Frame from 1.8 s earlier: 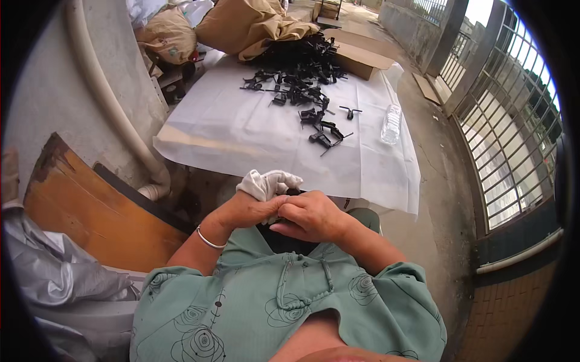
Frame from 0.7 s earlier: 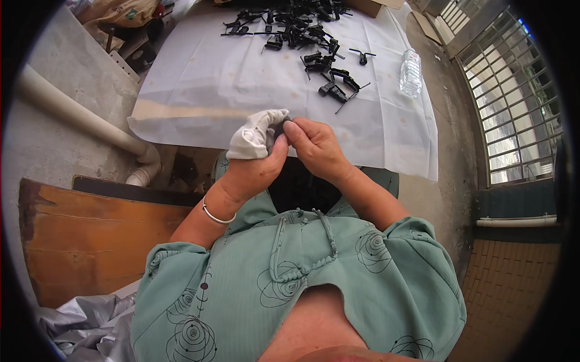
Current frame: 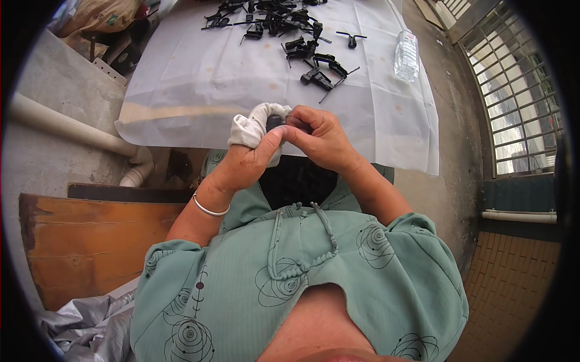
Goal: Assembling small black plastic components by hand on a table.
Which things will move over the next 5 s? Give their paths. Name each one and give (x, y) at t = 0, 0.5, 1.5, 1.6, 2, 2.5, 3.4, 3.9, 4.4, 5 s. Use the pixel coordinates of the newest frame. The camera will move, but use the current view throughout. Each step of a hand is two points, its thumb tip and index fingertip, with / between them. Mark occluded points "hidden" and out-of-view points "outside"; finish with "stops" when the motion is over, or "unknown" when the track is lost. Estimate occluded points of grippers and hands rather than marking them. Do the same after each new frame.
black plastic clip: (275, 123) (290, 127) hidden hidden hidden hidden hidden hidden hidden hidden
black plastic clip: (316, 79) (316, 79) (307, 128) (305, 130) (295, 119) (281, 108) (299, 124) (300, 127) hidden hidden
black plastic clip: (338, 69) (338, 69) (338, 69) (338, 69) (338, 69) (338, 69) (338, 69) (338, 69) (320, 92) (312, 109)
small thin trimming knife: (289, 119) (299, 113) (318, 103) (315, 101) (314, 111) (313, 124) (322, 123) hidden hidden hidden
left hand: (280, 131)/(287, 116) (297, 134)/(302, 119) (302, 120)/(306, 107) (306, 130)/(310, 112) (298, 124)/(298, 106) (284, 110)/(288, 90) (302, 132)/(311, 116) (299, 136)/(304, 123) (310, 106)/(309, 88) (309, 120)/(312, 105)
right hand: (282, 131)/(289, 133) (299, 127)/(302, 135) (304, 113)/(315, 112) (305, 109)/(314, 114) (299, 117)/(302, 127) (312, 131)/(310, 124) (309, 124)/(313, 130) (305, 126)/(308, 135) (339, 110)/(344, 110) (315, 111)/(316, 120)

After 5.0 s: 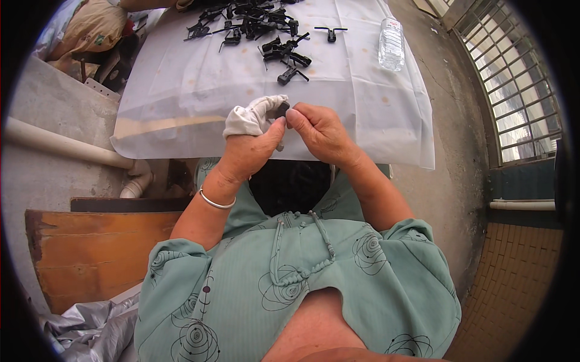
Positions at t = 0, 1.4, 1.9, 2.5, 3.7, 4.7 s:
black plastic clip: (282, 110) (273, 122) hidden hidden hidden hidden
black plastic clip: (286, 76) (286, 76) (267, 102) (272, 110) (272, 116) hidden
black plastic clip: (301, 60) (301, 60) (301, 60) (301, 60) (301, 60) (271, 106)
small thin trimming knife: hidden hidden (281, 114) hidden hidden (292, 111)
left hand: (284, 122)/(287, 106) (273, 127)/(274, 114) (267, 113)/(259, 96) (275, 121)/(274, 105) (272, 123)/(278, 109) (270, 111)/(271, 96)
right hand: (289, 112)/(293, 121) (282, 116)/(288, 126) (283, 117)/(290, 126) (278, 112)/(287, 121) (274, 121)/(277, 132) (284, 125)/(283, 109)

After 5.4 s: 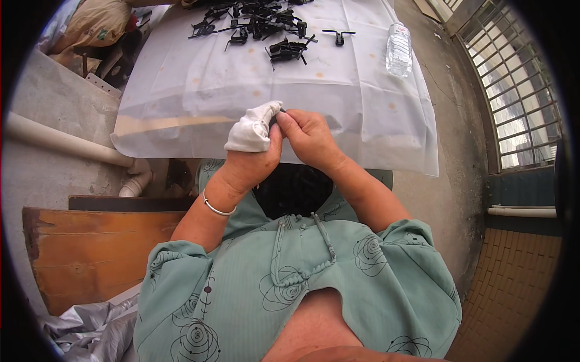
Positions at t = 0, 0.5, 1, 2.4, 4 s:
black plastic clip: (275, 119) (260, 106) (268, 116) hidden hidden
bunch of black plastic clips: (267, 24) (267, 24) (267, 24) (293, 52) (284, 60)
left hand: (276, 125)/(278, 107) (266, 113)/(268, 95) (274, 124)/(281, 111) (289, 32)/(289, 24) (284, 115)/(294, 112)
right hand: (278, 116)/(276, 128) (291, 123)/(291, 117) (283, 119)/(286, 127) (312, 43)/(318, 45) (298, 113)/(293, 108)

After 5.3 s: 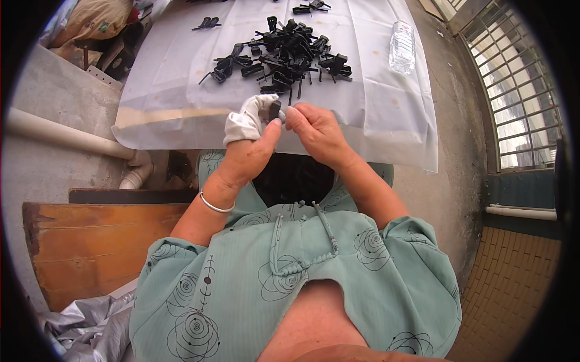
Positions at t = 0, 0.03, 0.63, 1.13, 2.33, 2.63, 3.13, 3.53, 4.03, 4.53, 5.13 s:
black plastic clip: (275, 111) (270, 108) (275, 123) (270, 126) hidden hidden hidden hidden hidden hidden hidden
black plastic clip: (273, 89) (273, 89) (273, 89) (273, 89) (277, 115) (281, 115) (269, 106) (277, 118) (282, 126) hidden hidden
black plastic clip: hidden hidden hidden hidden (247, 89) (247, 89) (247, 89) (247, 89) (247, 89) (256, 91) (266, 105)
small thin trimming knife: (298, 108) (298, 108) (300, 120) hidden hidden hidden (291, 129) (298, 106) (307, 105) (315, 105) hidden
left hand: (275, 120)/(274, 102) (275, 116)/(274, 99) (280, 131)/(287, 113) (274, 133)/(281, 121) (284, 123)/(284, 105) (284, 123)/(283, 103) (272, 112)/(272, 94) (280, 131)/(290, 114) (288, 131)/(285, 113) (253, 91)/(250, 85) (250, 113)/(250, 109)
right hand: (285, 114)/(284, 121) (290, 112)/(290, 117) (280, 124)/(288, 127) (279, 124)/(285, 136) (284, 104)/(293, 117) (285, 113)/(288, 126) (288, 128)/(290, 128) (287, 120)/(291, 121) (285, 122)/(291, 133) (306, 102)/(312, 106) (268, 111)/(277, 102)

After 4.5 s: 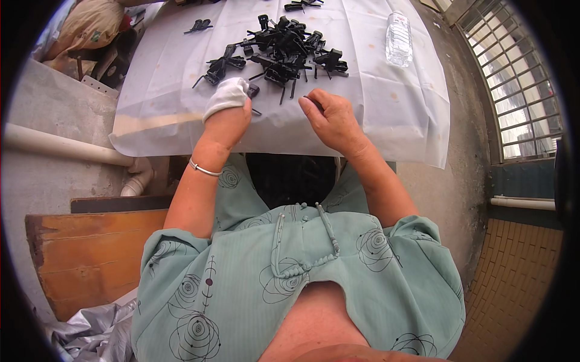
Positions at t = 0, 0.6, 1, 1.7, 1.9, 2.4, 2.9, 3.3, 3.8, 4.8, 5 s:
black plastic clip: (251, 91) (262, 105) (261, 117) (271, 121) (270, 122) (266, 116) (270, 122) hidden hidden hidden hidden
black plastic clip: hidden hidden hidden hidden hidden hidden hidden hidden (274, 94) (274, 119) (279, 122)
small thin trimming knife: (313, 102) hidden hidden hidden hidden (303, 121) hidden hidden hidden (309, 97) (306, 102)
left hand: (249, 91)/(246, 86) (247, 114)/(246, 109) (262, 119)/(261, 102) (275, 127)/(276, 109) (274, 126)/(273, 110) (274, 120)/(275, 104) (274, 129)/(278, 115) (269, 133)/(263, 102) (253, 114)/(251, 95) (271, 119)/(274, 104) (278, 118)/(278, 106)
right hand: (302, 100)/(310, 103) (264, 111)/(274, 101) (265, 130)/(272, 127) (276, 119)/(282, 129) (273, 117)/(275, 129) (288, 125)/(290, 118) (274, 125)/(280, 135) (272, 94)/(287, 91) (285, 98)/(290, 89) (301, 106)/(294, 106) (275, 148)/(285, 134)

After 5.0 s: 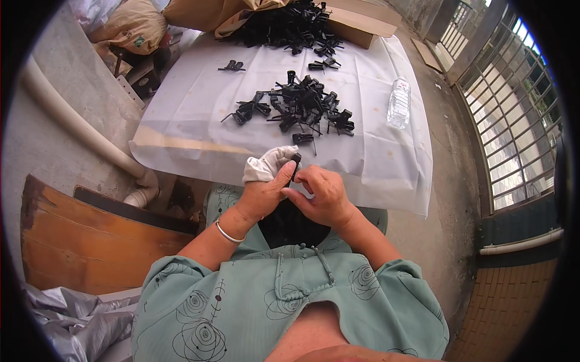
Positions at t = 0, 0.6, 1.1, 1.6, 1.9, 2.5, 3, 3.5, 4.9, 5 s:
black plastic clip: (294, 165) (292, 160) (289, 163) (291, 168) (279, 151) (284, 166) (281, 169) hidden hidden hidden
black plastic clip: (303, 138) (303, 138) (303, 138) (303, 138) (303, 138) (303, 138) (303, 138) (305, 158) (299, 163) (294, 166)
small thin trimming knife: (317, 152) (308, 162) (303, 165) (299, 168) (297, 169) (300, 166) (318, 159) (332, 153) hidden hidden
left hand: (293, 162)/(294, 152) (293, 170)/(293, 156) (293, 169)/(291, 150) (288, 178)/(293, 164) (282, 159)/(282, 146) (287, 175)/(295, 162) (285, 177)/(288, 161) (284, 164)/(296, 147) (298, 171)/(300, 154) (293, 174)/(295, 156)
right hand: (288, 186)/(298, 176) (301, 160)/(302, 168) (295, 162)/(294, 174) (289, 170)/(286, 183) (297, 171)/(299, 174) (295, 173)/(298, 176) (286, 173)/(291, 182) (329, 154)/(333, 155) (303, 163)/(302, 173) (296, 166)/(295, 178)

